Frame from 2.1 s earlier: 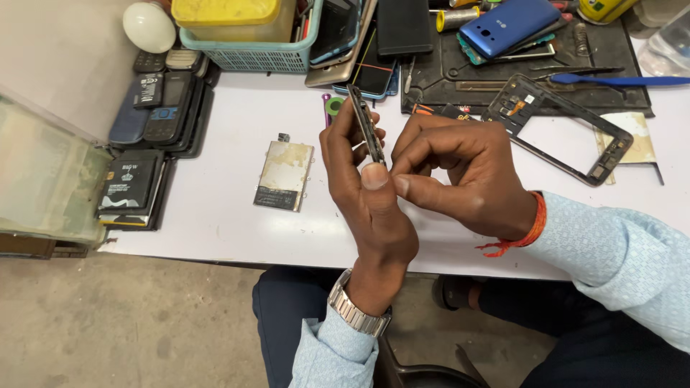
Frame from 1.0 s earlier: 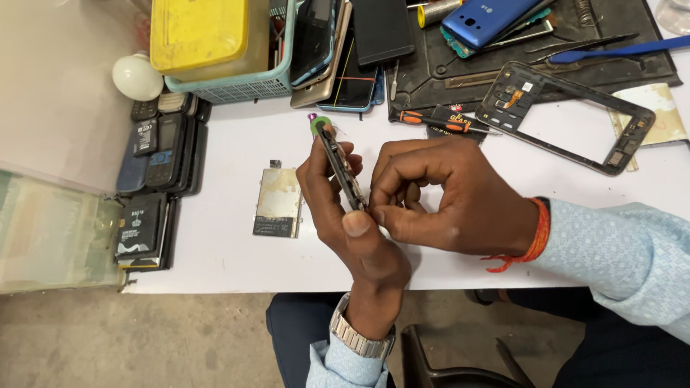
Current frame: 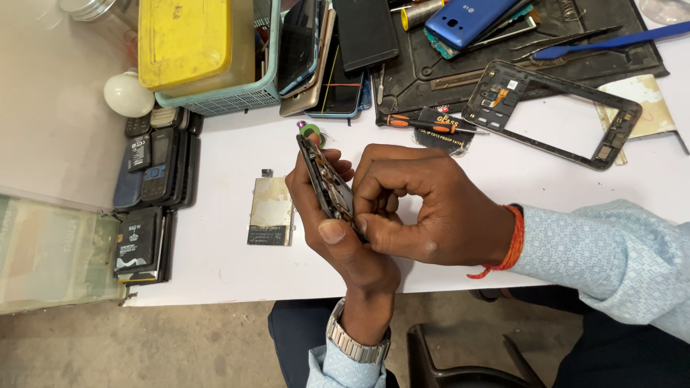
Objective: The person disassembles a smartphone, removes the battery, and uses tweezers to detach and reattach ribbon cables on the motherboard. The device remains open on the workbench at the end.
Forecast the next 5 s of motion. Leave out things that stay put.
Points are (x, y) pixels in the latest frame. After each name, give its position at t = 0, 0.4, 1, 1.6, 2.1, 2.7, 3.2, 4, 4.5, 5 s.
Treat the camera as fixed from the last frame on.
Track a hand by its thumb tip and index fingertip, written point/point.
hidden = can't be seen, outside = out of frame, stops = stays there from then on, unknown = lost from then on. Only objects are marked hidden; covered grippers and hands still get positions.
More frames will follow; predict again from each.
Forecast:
opened smartphone with exposed circuit board: (327, 183) (326, 185) (323, 185) (325, 185) (328, 189) (361, 167) (381, 150) (387, 150) (390, 150) (377, 154)
left hand: (322, 226)/(319, 138) (316, 229)/(318, 138) (309, 229)/(319, 139) (309, 229)/(320, 138) (292, 240)/(326, 141) (282, 158)/(347, 142) (323, 171)/(315, 159) (334, 168)/(320, 167) (332, 164)/(318, 163) (333, 162)/(318, 153)
right hand: (366, 227)/(374, 223) (367, 228)/(372, 221) (359, 233)/(365, 219) (358, 223)/(364, 219) (360, 240)/(362, 223) (371, 172)/(371, 176) (390, 160)/(394, 161) (397, 164)/(410, 169) (395, 161)/(405, 156) (379, 170)/(386, 140)

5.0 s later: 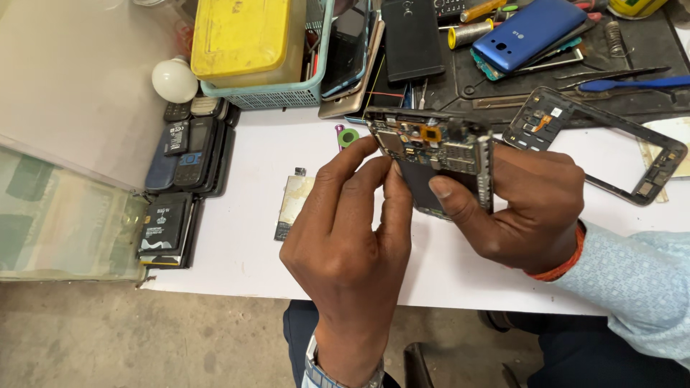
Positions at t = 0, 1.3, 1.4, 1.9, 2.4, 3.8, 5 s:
opened smartphone with exposed circuit board: (431, 164) (436, 154) (439, 152) (440, 151) (437, 143) (473, 104) (495, 106)
left hand: (392, 167)/(379, 156) (379, 161)/(375, 156) (381, 164)/(374, 157) (397, 173)/(370, 148) (379, 158)/(370, 157) (406, 192)/(397, 191) (419, 173)/(412, 177)
right hand: (432, 180)/(441, 151) (441, 172)/(440, 155) (441, 170)/(445, 160) (442, 169)/(446, 163) (446, 156)/(442, 158) (482, 106)/(477, 140) (492, 120)/(498, 158)

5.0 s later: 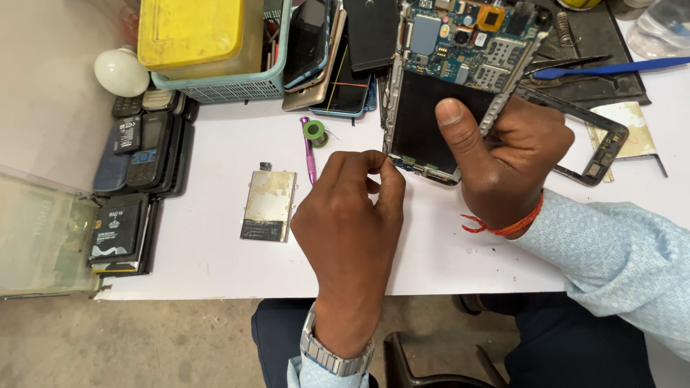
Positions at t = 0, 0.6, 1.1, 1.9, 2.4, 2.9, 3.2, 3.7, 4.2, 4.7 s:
opened smartphone with exposed circuit board: (453, 92) (451, 95) (453, 91) (452, 86) (455, 71) (453, 73) (457, 74) (457, 85) stops
thin black antenna cable: (381, 121) (380, 121) (372, 116) (377, 120) (316, 126) (310, 130) (315, 129) (314, 135) (340, 141) (337, 140)
left hand: (384, 162)/(377, 167) (393, 168)/(378, 176) (392, 160)/(384, 167) (386, 161)/(380, 169) (370, 167)/(375, 168) (371, 175)/(374, 180) (378, 183)/(380, 185) (368, 183)/(368, 187) (382, 189)/(382, 193) (380, 193)/(380, 194)
right hand: (450, 106)/(459, 144) (448, 110)/(457, 144) (447, 109)/(456, 140) (454, 98)/(459, 142) (472, 64)/(452, 104) (467, 73)/(443, 92) (472, 68)/(448, 106) (478, 73)/(452, 122) (483, 76)/(458, 121) (477, 77)/(454, 121)

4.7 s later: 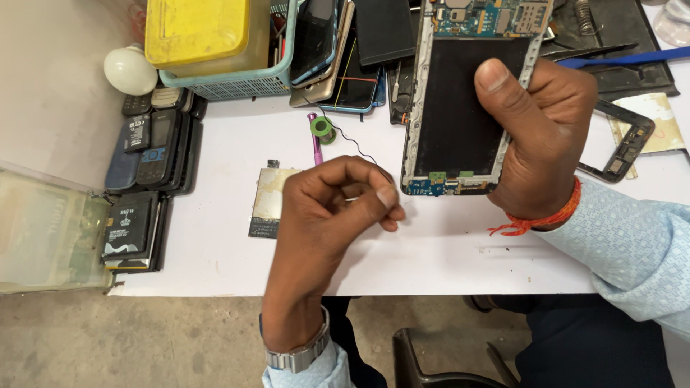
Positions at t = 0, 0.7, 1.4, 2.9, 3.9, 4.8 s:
opened smartphone with exposed circuit board: (468, 81) (453, 88) (440, 88) (442, 88) (410, 119) (387, 142)
thin black antenna cable: (345, 138) (310, 185) (320, 169) (340, 155) hidden hidden
left hand: (389, 192)/(389, 193) (303, 211)/(299, 219) (269, 147)/(266, 157) (327, 172)/(322, 174) (347, 157)/(357, 141) (349, 152)/(352, 150)
right hand: (492, 70)/(467, 117) (472, 78)/(451, 113) (456, 78)/(439, 111) (454, 80)/(433, 107) (422, 120)/(403, 132) (470, 82)/(418, 133)

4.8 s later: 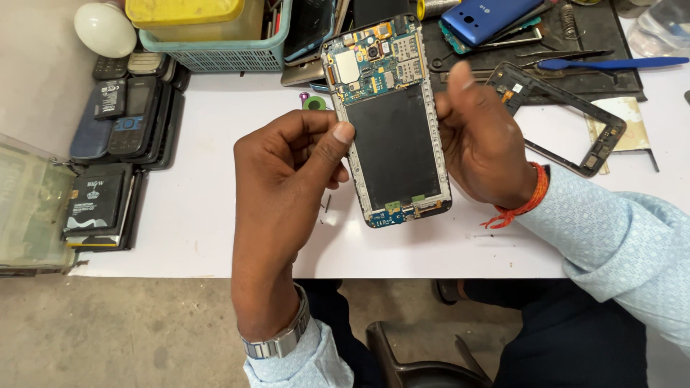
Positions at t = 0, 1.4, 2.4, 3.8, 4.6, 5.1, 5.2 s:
opened smartphone with exposed circuit board: (386, 121) (414, 104) (386, 141) (313, 128) stops
left hand: (350, 126)/(351, 127) (396, 206)/(369, 96) (307, 103)/(404, 80) (251, 116)/(342, 82) (237, 100)/(325, 76) (239, 108)/(319, 79) (239, 109)/(317, 78)
right hand: (469, 67)/(415, 116) (449, 92)/(423, 129) (414, 98)/(383, 130) (366, 236)/(357, 199) (371, 193)/(363, 179) (373, 183)/(365, 170) (376, 180)/(368, 167)

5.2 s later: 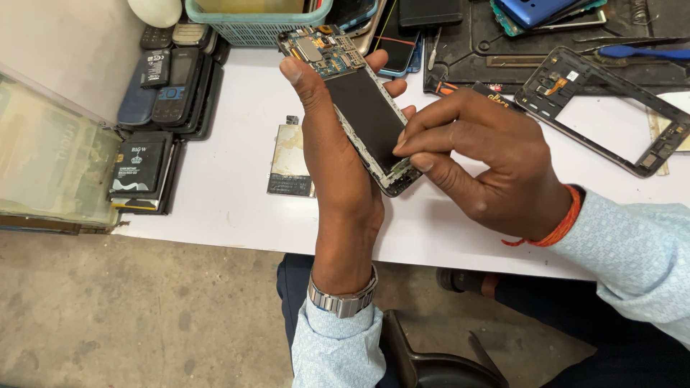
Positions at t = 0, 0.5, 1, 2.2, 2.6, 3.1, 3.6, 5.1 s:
opened smartphone with exposed circuit board: (356, 103) (355, 106) (333, 90) (370, 100) (369, 109) (371, 110) (345, 102) (395, 100)
left hand: (284, 79)/(360, 54) (280, 81)/(360, 52) (250, 133)/(344, 37) (287, 88)/(394, 43) (291, 76)/(382, 50) (296, 78)/(375, 51) (259, 84)/(350, 32) (378, 110)/(423, 68)
right hand: (414, 162)/(406, 148) (408, 167)/(407, 142) (428, 198)/(433, 189) (421, 173)/(431, 144) (418, 155)/(421, 139) (418, 149)/(421, 136) (410, 185)/(418, 163) (395, 191)/(404, 175)

